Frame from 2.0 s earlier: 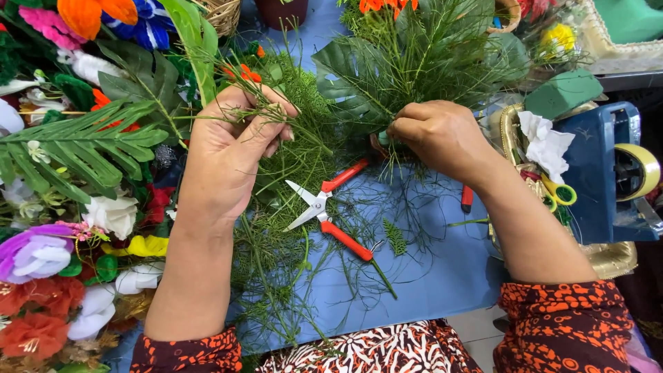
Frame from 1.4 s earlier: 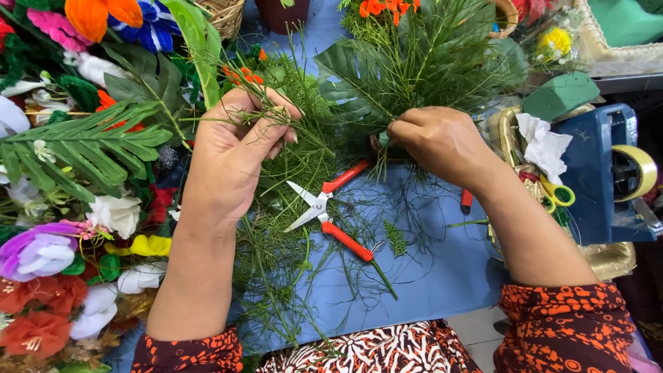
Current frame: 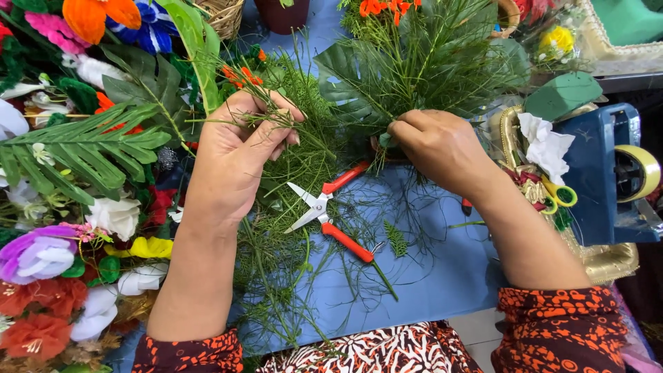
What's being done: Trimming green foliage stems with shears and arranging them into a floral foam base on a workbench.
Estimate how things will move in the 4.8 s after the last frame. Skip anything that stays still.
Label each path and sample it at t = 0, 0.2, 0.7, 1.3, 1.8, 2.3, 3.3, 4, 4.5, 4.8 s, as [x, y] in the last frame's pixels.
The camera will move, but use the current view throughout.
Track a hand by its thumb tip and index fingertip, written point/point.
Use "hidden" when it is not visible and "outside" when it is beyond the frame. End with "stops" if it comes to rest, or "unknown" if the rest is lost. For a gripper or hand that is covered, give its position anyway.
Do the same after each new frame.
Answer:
red-handled pruning shears: [323, 211] [323, 211] [323, 211] [323, 211] [323, 214] [328, 213] [335, 202] [335, 187] stops
bunch of wispy green foliage stems: [272, 114] [272, 114] [274, 113] [263, 110] [253, 108] [237, 101] [231, 113] [239, 120] [242, 119] [244, 117]
left hand: [289, 115]/[292, 114] [287, 115]/[290, 113] [290, 115]/[293, 118] [281, 109]/[291, 108] [271, 114]/[278, 112] [251, 104]/[256, 102] [235, 103]/[248, 106] [253, 110]/[267, 110] [257, 111]/[271, 108] [261, 113]/[272, 112]
right hand: [408, 127]/[406, 137] [407, 122]/[403, 120] [347, 276]/[353, 201] [354, 256]/[355, 201] [348, 256]/[328, 178] [344, 241]/[350, 190] [340, 226]/[330, 212] [334, 210]/[325, 201] [339, 209]/[331, 201] [342, 210]/[328, 208]

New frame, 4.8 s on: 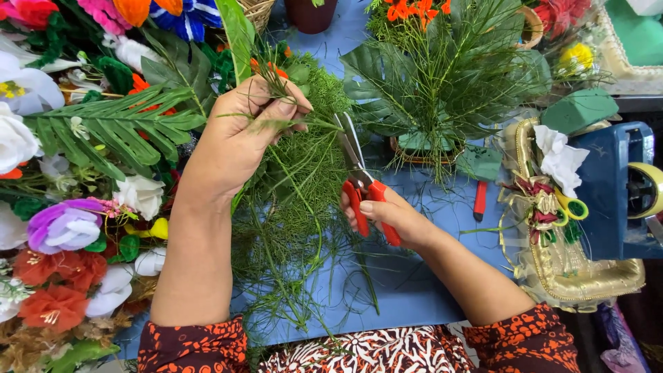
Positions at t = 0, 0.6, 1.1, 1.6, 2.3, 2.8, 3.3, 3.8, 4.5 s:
red-handled pruning shears: [360, 181] [365, 182] [337, 188] [338, 208] stops
bunch of wispy green foliage stems: [278, 106] [276, 108] [267, 107] [322, 128] [362, 152] [345, 138] [362, 140] [381, 150] hidden
wispy green foliage sprig: hidden hidden hidden hidden [423, 181] [537, 135] [520, 137] [497, 143] [493, 143]
left hand: [294, 104]/[305, 103] [289, 103]/[301, 104] [284, 96]/[296, 98] [338, 148]/[347, 149] [368, 167]/[379, 163] [357, 148]/[365, 149] [373, 149]/[379, 155] [382, 160]/[404, 143] [382, 159]/[409, 134]
right hand: [359, 206]/[344, 204] [364, 208]/[356, 204] [333, 214]/[351, 181] [360, 215]/[369, 213] [392, 188]/[396, 177] [529, 134]/[535, 129] [496, 131]/[500, 125] [474, 137]/[478, 131] [472, 137]/[482, 131]

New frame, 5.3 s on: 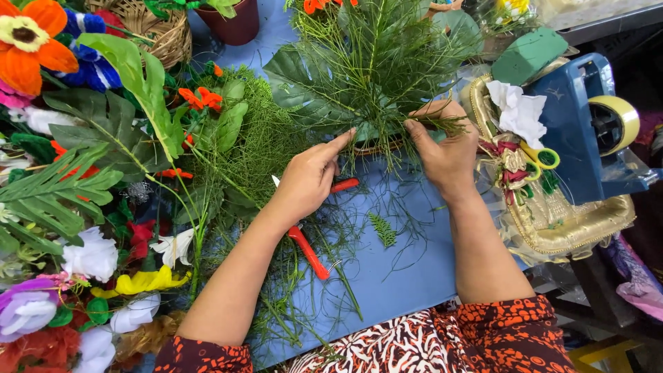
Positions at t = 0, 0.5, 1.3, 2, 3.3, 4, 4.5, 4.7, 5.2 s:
left hand: [328, 162]/[353, 132] [329, 160]/[353, 133] [328, 159]/[353, 134] [329, 157]/[354, 134] [329, 156]/[354, 132] [328, 156]/[354, 133] [326, 157]/[351, 130] [316, 155]/[341, 135] [340, 166]/[348, 140]
right hand: [409, 118]/[418, 110] [405, 117]/[415, 111] [403, 118]/[408, 111] [402, 116]/[409, 113] [396, 119]/[405, 113] [390, 120]/[398, 113] [401, 132]/[423, 89] [443, 130]/[462, 81] [360, 204]/[372, 174]

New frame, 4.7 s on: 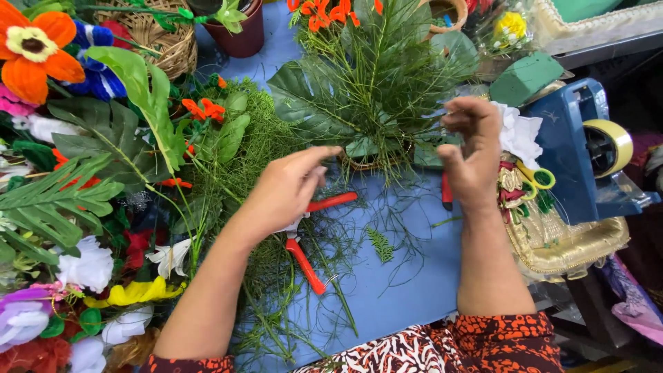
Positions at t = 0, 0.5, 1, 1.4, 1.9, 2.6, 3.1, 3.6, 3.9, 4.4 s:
bunch of wispy green foliage stems: hidden [325, 181] [348, 187] [354, 172] [399, 174] [398, 191] [395, 189] [350, 184] stops
left hand: [315, 170]/[339, 150] [338, 183]/[346, 158] [354, 190]/[361, 163] [340, 178]/[336, 146] [368, 220]/[369, 202] [378, 215]/[379, 205] [364, 208]/[364, 204] [363, 194]/[364, 195] [358, 191]/[361, 195] [354, 190]/[357, 192]
right hand: [440, 150]/[459, 102] [357, 220]/[369, 191] [367, 193]/[363, 186] [380, 178]/[373, 171] [393, 178]/[387, 179] [383, 194]/[382, 193] [382, 192]/[382, 192] [370, 193]/[368, 185] [368, 194]/[365, 186] [365, 196]/[361, 193]

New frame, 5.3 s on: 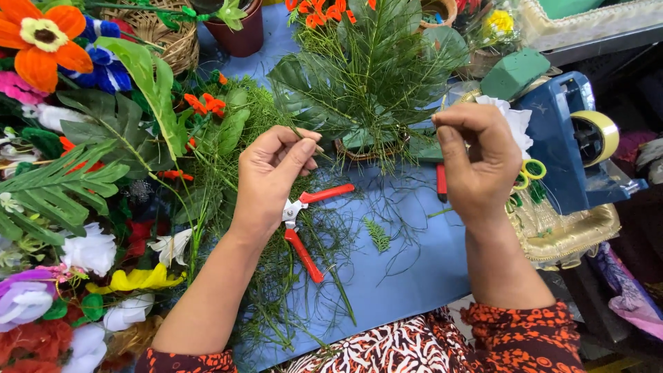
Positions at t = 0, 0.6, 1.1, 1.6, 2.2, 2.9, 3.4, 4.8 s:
red-handled pruning shears: [295, 212] [295, 212] [295, 212] [295, 212] [295, 212] [295, 212] [295, 212] [286, 194]
bunch of wispy green foliage stems: [302, 140] [323, 133] [333, 134] [315, 125] [304, 121] [299, 121] [299, 119] [203, 93]
left hand: [310, 140]/[315, 138] [344, 139]/[346, 137] [350, 137]/[350, 136] [328, 126]/[329, 123] [307, 115]/[307, 118] [309, 119]/[308, 120] [310, 117]/[310, 117] [228, 102]/[223, 109]
right hand: [446, 122]/[440, 117] [361, 126]/[361, 125] [364, 122]/[366, 128] [358, 119]/[359, 122] [316, 216]/[316, 208] [343, 141]/[343, 140] [338, 140]/[332, 140] [303, 215]/[293, 186]

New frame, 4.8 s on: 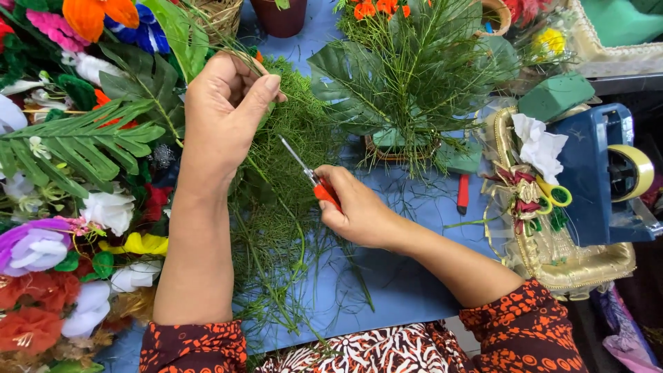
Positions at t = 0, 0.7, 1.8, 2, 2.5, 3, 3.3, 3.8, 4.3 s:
red-handled pruning shears: [316, 181] [330, 174] [335, 168] [313, 193] [331, 199] stops
bunch of wispy green foliage stems: [254, 65] [274, 79] [275, 81] [261, 70] [309, 94] [343, 113] [349, 118] [380, 113] [380, 123]
left hand: [276, 78]/[270, 84] [293, 96]/[283, 102] [290, 93]/[287, 99] [280, 85]/[280, 86] [325, 112]/[325, 109] [366, 129]/[365, 125] [375, 131]/[376, 121] [392, 124]/[392, 120] [389, 130]/[388, 127]
right hand: [324, 205]/[317, 175] [326, 193]/[313, 175] [326, 185]/[321, 172] [312, 218]/[312, 175] [319, 224]/[317, 213] [367, 136]/[367, 124] [383, 125]/[380, 120] [398, 119]/[407, 128] [398, 130]/[405, 130]

